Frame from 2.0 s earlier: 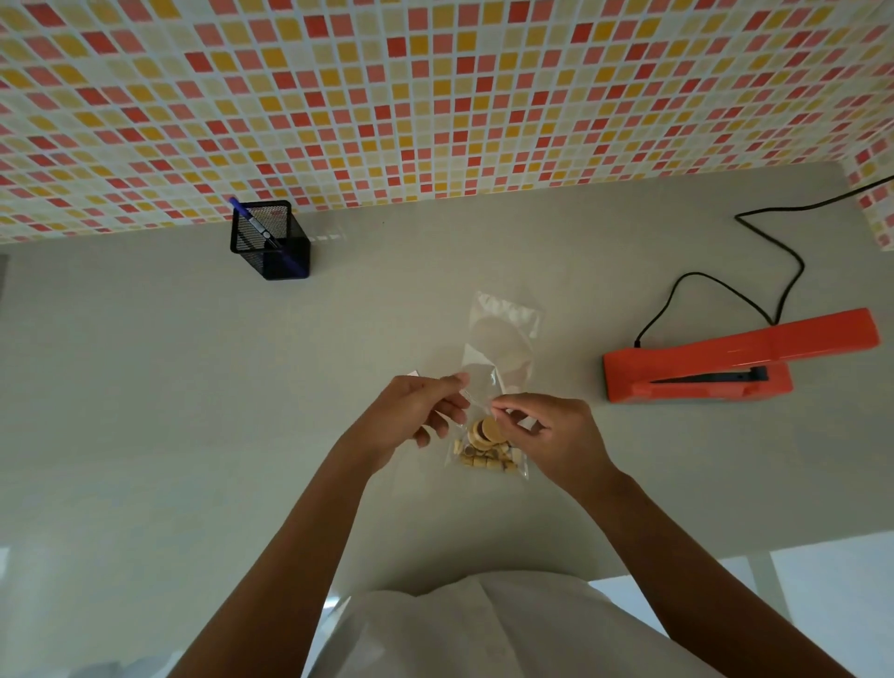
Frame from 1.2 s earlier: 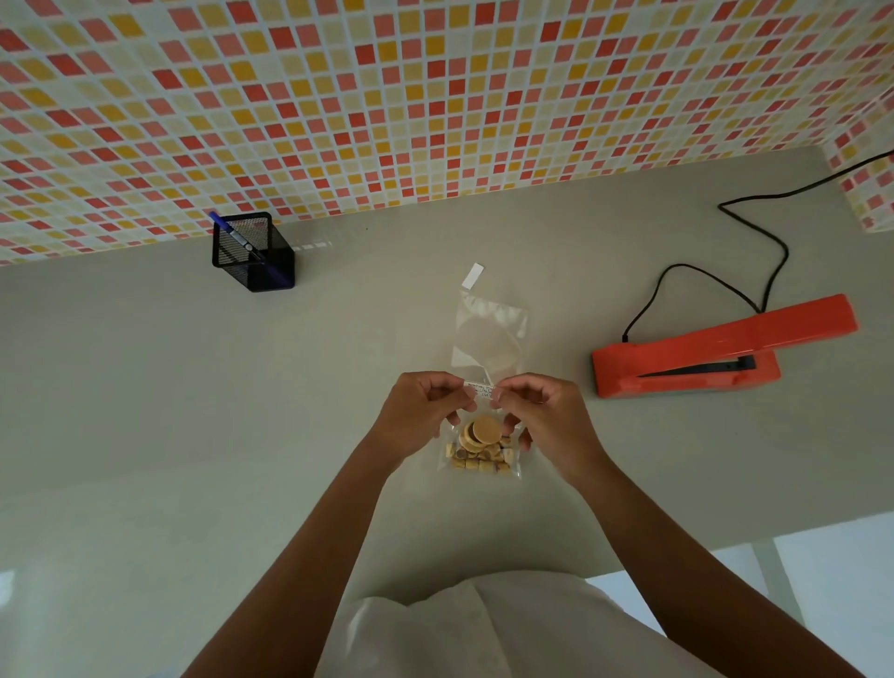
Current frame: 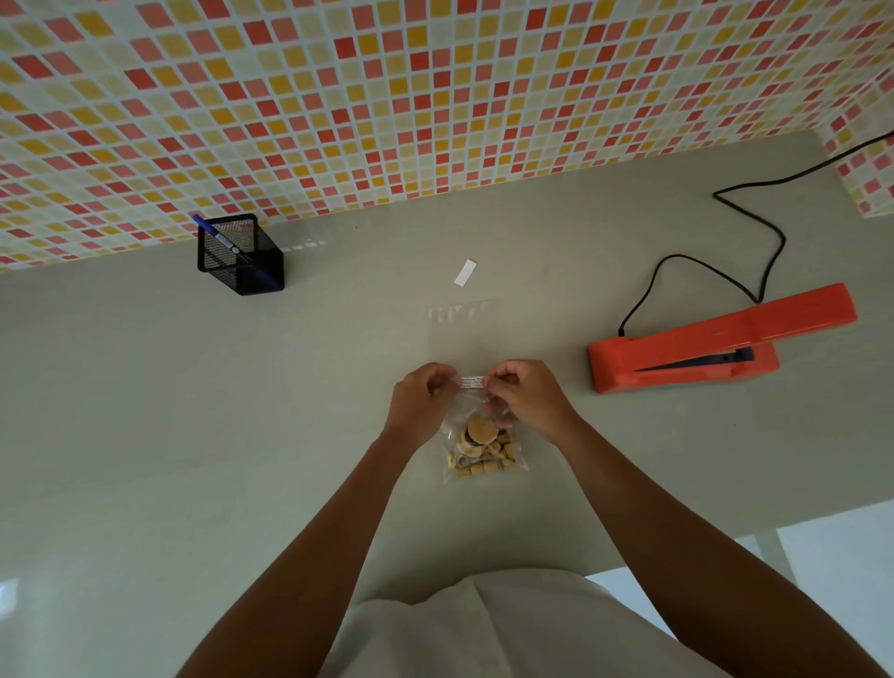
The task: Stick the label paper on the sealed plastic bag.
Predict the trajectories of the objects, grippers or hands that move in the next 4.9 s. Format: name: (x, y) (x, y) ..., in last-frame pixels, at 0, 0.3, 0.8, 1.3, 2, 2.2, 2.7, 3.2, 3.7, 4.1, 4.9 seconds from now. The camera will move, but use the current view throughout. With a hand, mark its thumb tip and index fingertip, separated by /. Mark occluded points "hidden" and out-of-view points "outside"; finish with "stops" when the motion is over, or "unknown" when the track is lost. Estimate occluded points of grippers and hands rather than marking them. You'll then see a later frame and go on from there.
left hand: (456, 380)/(457, 376) (454, 383)/(459, 386) (457, 381)/(459, 387) (455, 378)/(456, 385) (455, 376)/(452, 389) (461, 378)/(452, 387) (461, 384)/(447, 389) (464, 383)/(450, 391) (463, 383)/(450, 391) (447, 386)/(448, 389) (457, 375)/(440, 382)
right hand: (486, 384)/(484, 386) (487, 382)/(484, 384) (482, 383)/(485, 388) (477, 386)/(484, 392) (478, 386)/(483, 391) (474, 386)/(484, 391) (489, 382)/(502, 383) (488, 377)/(503, 381) (484, 380)/(499, 382) stops

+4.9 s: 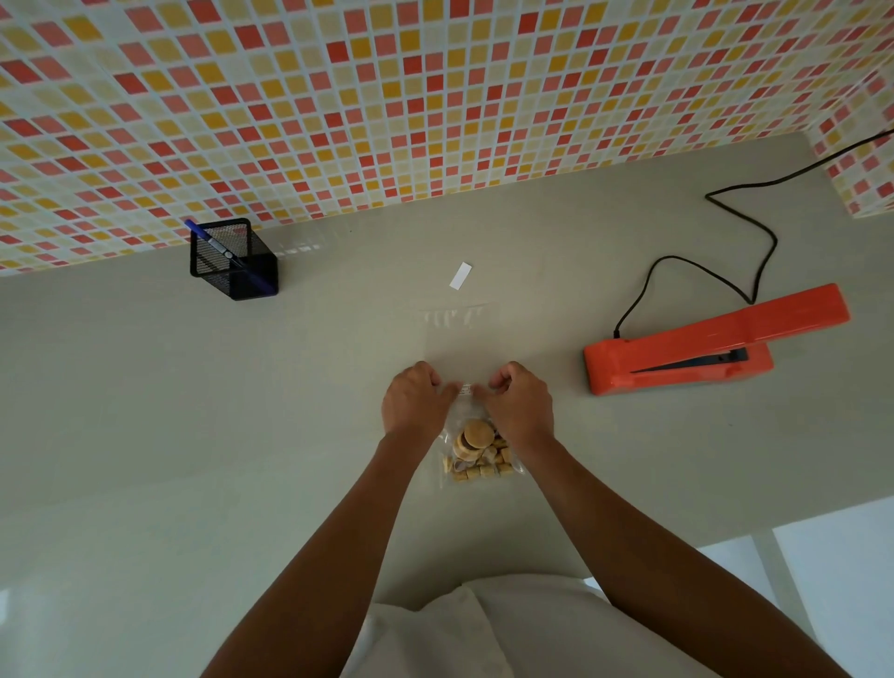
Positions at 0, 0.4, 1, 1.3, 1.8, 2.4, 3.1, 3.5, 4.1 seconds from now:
small white printed label: (467, 390) (468, 388) (467, 389) (468, 390) (457, 391) (398, 295) (401, 271) stops
clear plastic bag of biscuits: (474, 411) (473, 411) (473, 410) (471, 410) (461, 413) (408, 324) (410, 292) (403, 296) (403, 296)
left hand: (453, 379)/(436, 386) (453, 381)/(438, 385) (461, 379)/(436, 386) (440, 389)/(435, 384) (433, 424)/(432, 420) (376, 331)/(378, 331) (368, 287)/(353, 285) (527, 369)/(507, 340) (629, 406)/(595, 352)
right hand: (476, 385)/(493, 389) (478, 381)/(492, 387) (474, 381)/(492, 387) (490, 392)/(492, 390) (488, 416)/(499, 404) (438, 313)/(436, 312) (448, 285)/(452, 288) (555, 369)/(553, 362) (758, 403)/(769, 366)

